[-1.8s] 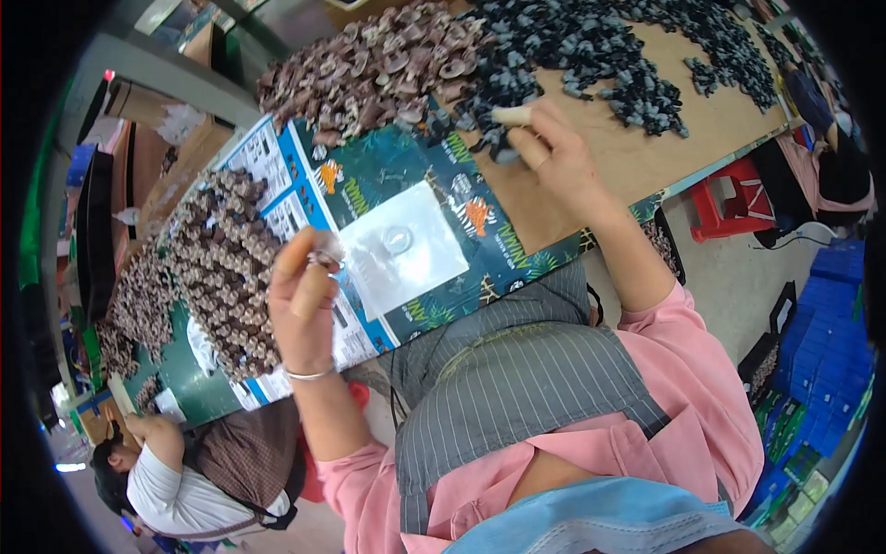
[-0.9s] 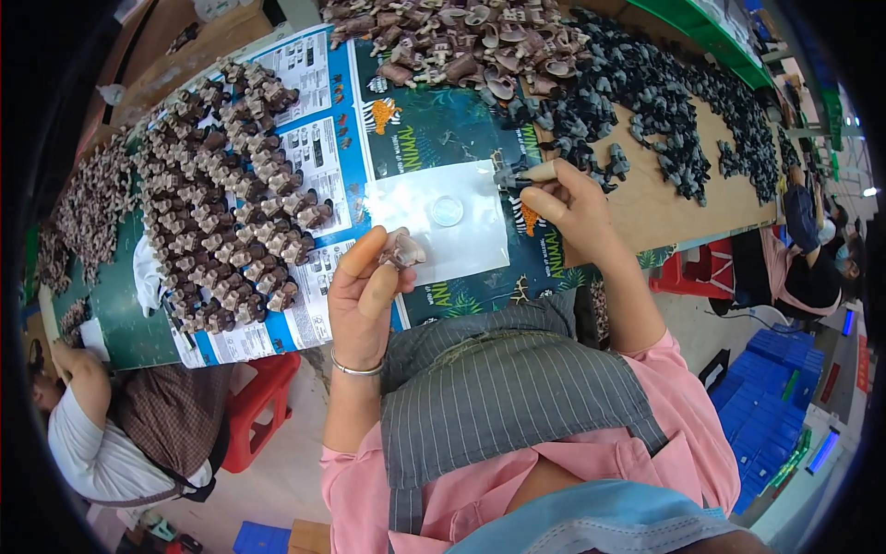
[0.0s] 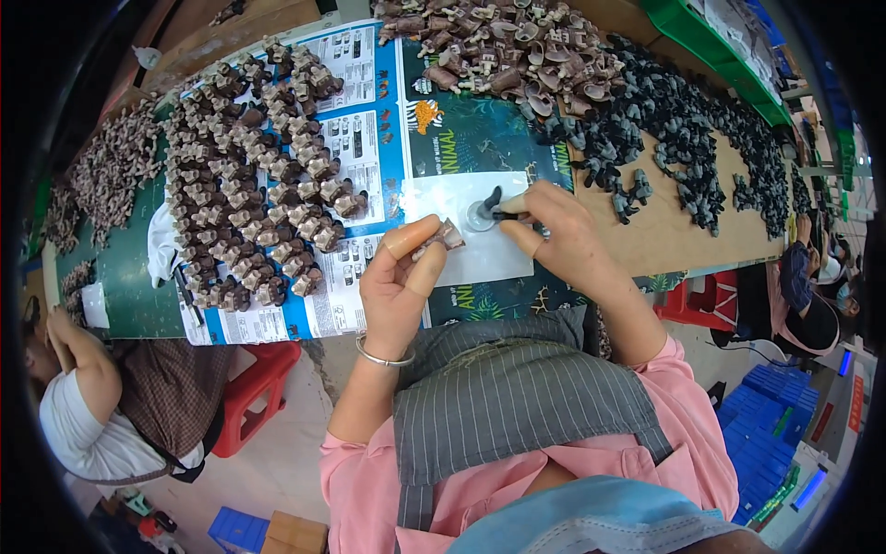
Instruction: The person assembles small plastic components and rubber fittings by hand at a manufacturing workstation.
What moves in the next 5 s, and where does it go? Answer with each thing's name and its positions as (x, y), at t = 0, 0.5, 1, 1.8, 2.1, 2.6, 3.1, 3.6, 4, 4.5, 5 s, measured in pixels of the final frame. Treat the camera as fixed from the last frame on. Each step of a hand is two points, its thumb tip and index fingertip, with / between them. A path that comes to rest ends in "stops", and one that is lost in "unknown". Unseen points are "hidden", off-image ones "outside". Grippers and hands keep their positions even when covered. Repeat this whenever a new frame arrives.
brown plastic figure torso: (446, 237) (460, 230) hidden hidden (337, 138) (320, 92) hidden hidden hidden hidden hidden
grey and black figure legs: (489, 209) (481, 231) hidden hidden (356, 127) (330, 89) hidden hidden hidden hidden hidden
brown plastic figure torso: hidden hidden hidden hidden hidden hidden (438, 92) (427, 115) (413, 229) (413, 246) (424, 244)
grey and black figure legs: hidden hidden hidden hidden hidden hidden hidden (589, 219) (574, 220) (508, 218) (481, 212)
left hand: (440, 256)/(433, 221) (448, 242)/(447, 214) (407, 283)/(397, 266) (384, 255)/(371, 231) (363, 139)/(349, 103) (331, 101)/(329, 82) (435, 102)/(444, 85) (419, 136)/(436, 119) (404, 235)/(395, 183) (408, 256)/(400, 221) (419, 255)/(409, 219)
right hand: (510, 229)/(514, 215) (486, 264)/(488, 247) (401, 301)/(411, 284) (493, 242)/(500, 233) (597, 196)/(607, 185) (591, 199)/(601, 189) (606, 204)/(607, 182) (585, 228)/(593, 202) (598, 229)/(606, 216) (523, 235)/(530, 223) (494, 235)/(506, 224)

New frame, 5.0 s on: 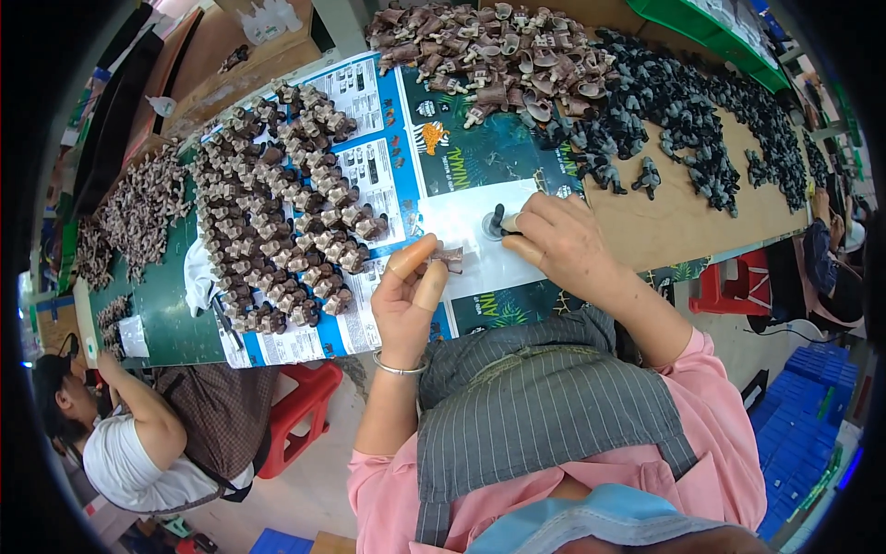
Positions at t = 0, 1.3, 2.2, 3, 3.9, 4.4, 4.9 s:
brown plastic figure torso: (446, 259) hidden (353, 159) hidden hidden hidden hidden
grey and black figure legs: (496, 223) hidden (373, 149) hidden hidden hidden hidden
left hand: (442, 270)/(429, 237) (460, 302)/(454, 266) (374, 155)/(369, 133) (466, 124)/(447, 81) (435, 267)/(421, 221) (422, 269)/(416, 230) (423, 272)/(417, 233)
right hand: (512, 244)/(522, 232) (462, 315)/(450, 293) (600, 180)/(607, 168) (599, 178)/(602, 162) (573, 196)/(567, 170) (574, 213)/(577, 181) (559, 214)/(569, 200)

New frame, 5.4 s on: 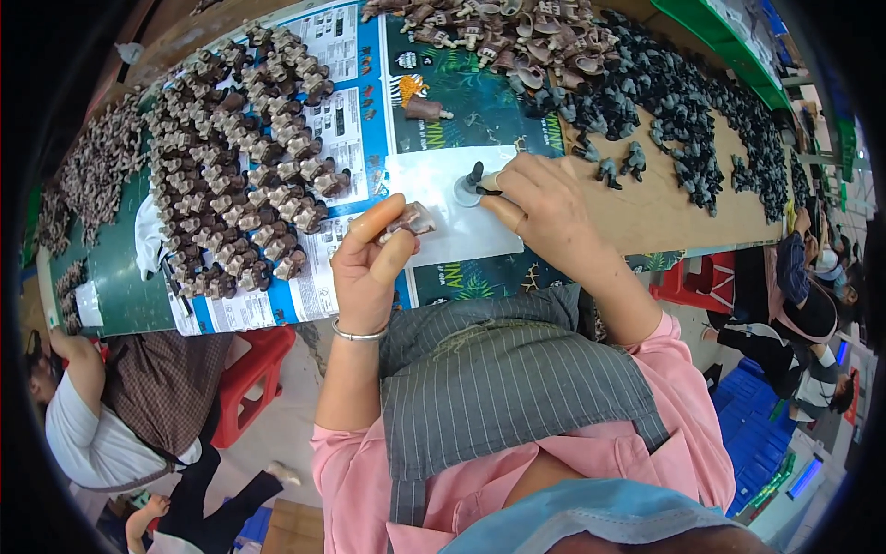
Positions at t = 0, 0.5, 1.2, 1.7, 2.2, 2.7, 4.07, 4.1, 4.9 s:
brown plastic figure torso: (411, 222) (436, 210) (446, 212) (407, 236) hidden hidden hidden hidden hidden
grey and black figure legs: (473, 183) (487, 181) (483, 206) (434, 226) hidden hidden hidden hidden hidden
brown plastic figure torso: (425, 109) (425, 109) (425, 109) (425, 109) (425, 109) (425, 109) (429, 93) (428, 96) (385, 237)
grey and black figure legs: (586, 150) (586, 150) (586, 150) (586, 150) (586, 150) (586, 150) (565, 157) (562, 158) (473, 182)
left hand: (407, 241)/(396, 201) (438, 226)/(430, 186) (447, 230)/(439, 189) (419, 242)/(401, 202) (447, 284)/(438, 240) (428, 280)/(415, 251) (404, 119)/(428, 96) (408, 123)/(436, 101) (370, 254)/(344, 194)
right hand: (489, 203)/(496, 190) (502, 200)/(504, 184) (507, 220)/(505, 202) (464, 260)/(469, 237) (440, 299)/(432, 276) (434, 287)/(425, 271) (561, 172)/(572, 161) (559, 172)/(570, 161) (487, 201)/(492, 190)

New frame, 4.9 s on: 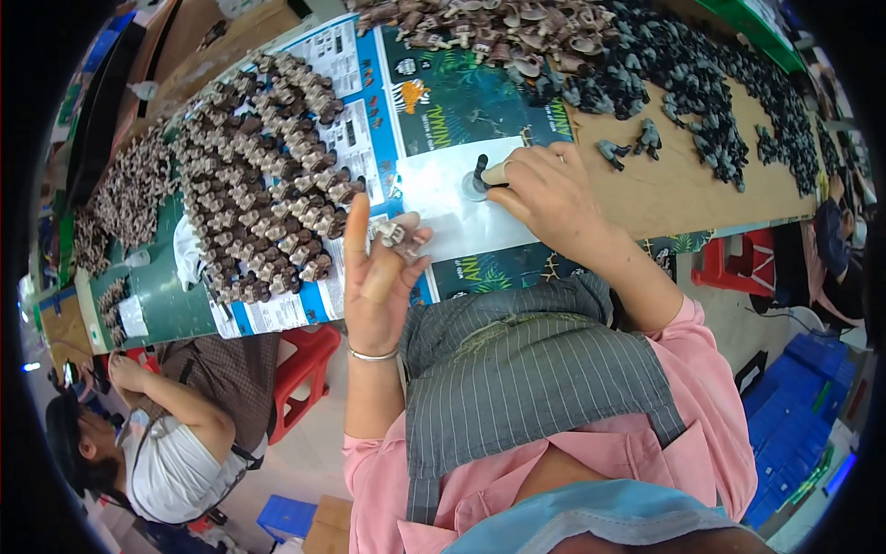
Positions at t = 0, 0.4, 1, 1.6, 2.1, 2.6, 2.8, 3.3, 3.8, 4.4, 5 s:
brown plastic figure torso: (397, 235) (408, 248) (417, 243) (439, 214) (450, 219) hidden hidden hidden (317, 133) (320, 114) hidden
grey and black figure legs: (479, 176) (472, 179) (473, 178) (476, 180) (468, 210) hidden hidden hidden (333, 124) (334, 117) hidden
left hand: (387, 253)/(360, 198) (398, 264)/(384, 206) (410, 246)/(399, 204) (418, 225)/(404, 188) (433, 227)/(434, 194) (409, 248)/(402, 221) (399, 248)/(389, 240) (396, 240)/(390, 223) (335, 139)/(315, 107) (331, 127)/(325, 100) (507, 98)/(524, 81)
right hand: (496, 193)/(498, 182) (490, 198)/(492, 186) (492, 197)/(494, 185) (494, 199)/(498, 188) (478, 242)/(481, 222) (404, 275)/(413, 253) (394, 267)/(404, 250) (404, 252)/(412, 240) (608, 156)/(614, 147) (606, 157)/(614, 149) (616, 156)/(613, 131)

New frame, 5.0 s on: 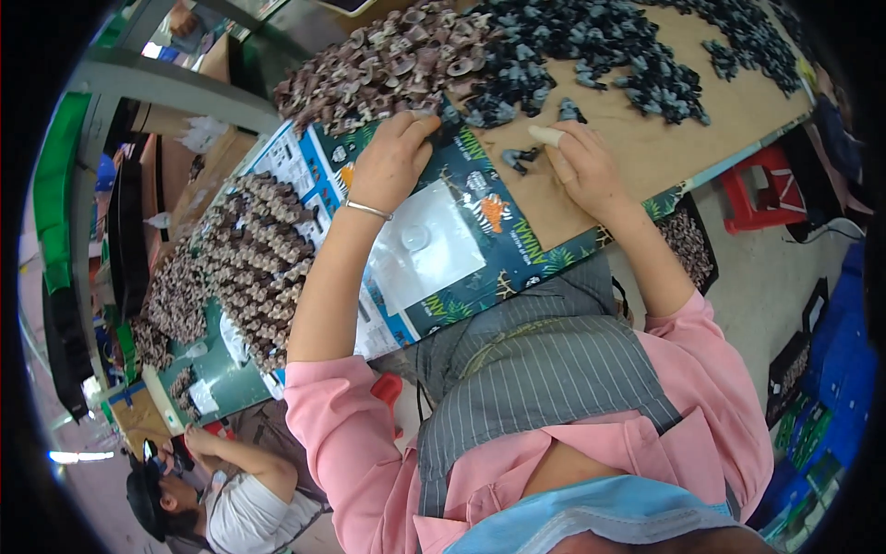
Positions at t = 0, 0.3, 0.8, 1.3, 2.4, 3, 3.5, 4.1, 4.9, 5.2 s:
brown plastic figure torso: hidden hidden (411, 136) (384, 171) (406, 276) (402, 278) (405, 281) (400, 269) (391, 280) (368, 268)
grey and black figure legs: (519, 159) (517, 162) (508, 164) (506, 171) (460, 174) (488, 176) (432, 225) (431, 228) (409, 267) (383, 253)
grey and black figure legs: (446, 122) (422, 153) (420, 166) stops
left hand: (432, 146)/(438, 124) (415, 168)/(420, 147) (413, 138)/(413, 126) (389, 177)/(389, 161) (380, 288)/(381, 257) (388, 293)/(378, 260) (415, 294)/(389, 271) (402, 281)/(380, 258) (397, 289)/(369, 262) (422, 303)/(407, 287)
right hand: (551, 154)/(534, 132) (529, 181)/(517, 164) (527, 178)/(515, 156) (520, 172)/(515, 161) (471, 199)/(482, 186) (508, 188)/(505, 162) (456, 236)/(450, 222) (456, 235)/(450, 221) (431, 287)/(435, 271) (413, 315)/(408, 300)

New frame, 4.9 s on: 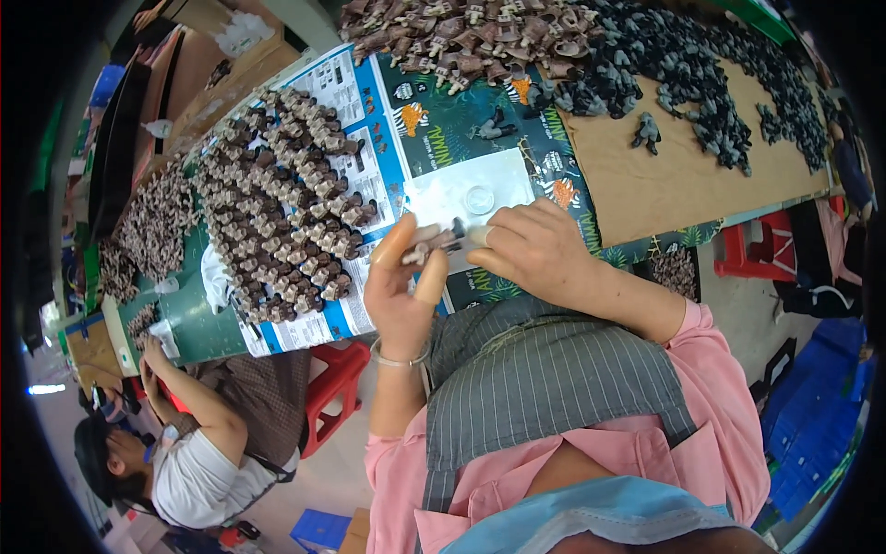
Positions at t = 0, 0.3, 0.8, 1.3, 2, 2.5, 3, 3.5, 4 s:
brown plastic figure torso: (432, 244) (407, 225) (368, 196) (333, 170) (340, 151) hidden hidden hidden hidden
grey and black figure legs: (458, 233) (431, 212) (388, 179) (350, 152) (358, 148) hidden hidden hidden hidden
brown plastic figure torso: hidden hidden hidden hidden hidden hidden hidden (442, 61) (393, 221)
grey and black figure legs: (647, 133) (647, 133) (647, 133) (647, 133) (647, 133) (634, 152) (620, 170) (611, 166) (606, 163)
left hand: (436, 255)/(411, 218) (453, 276)/(443, 255) (453, 277)/(439, 250) (352, 170)/(345, 152) (344, 162)/(349, 142) (481, 137)/(486, 113) (460, 99)/(462, 75) (443, 78)/(439, 50) (401, 234)/(371, 183)
right hand: (479, 260)/(488, 243) (450, 287)/(450, 270) (455, 285)/(444, 268) (620, 137)/(626, 120) (627, 135)/(631, 119) (606, 154)/(599, 129) (615, 179)/(629, 158) (616, 186)/(634, 166) (606, 182)/(616, 175)

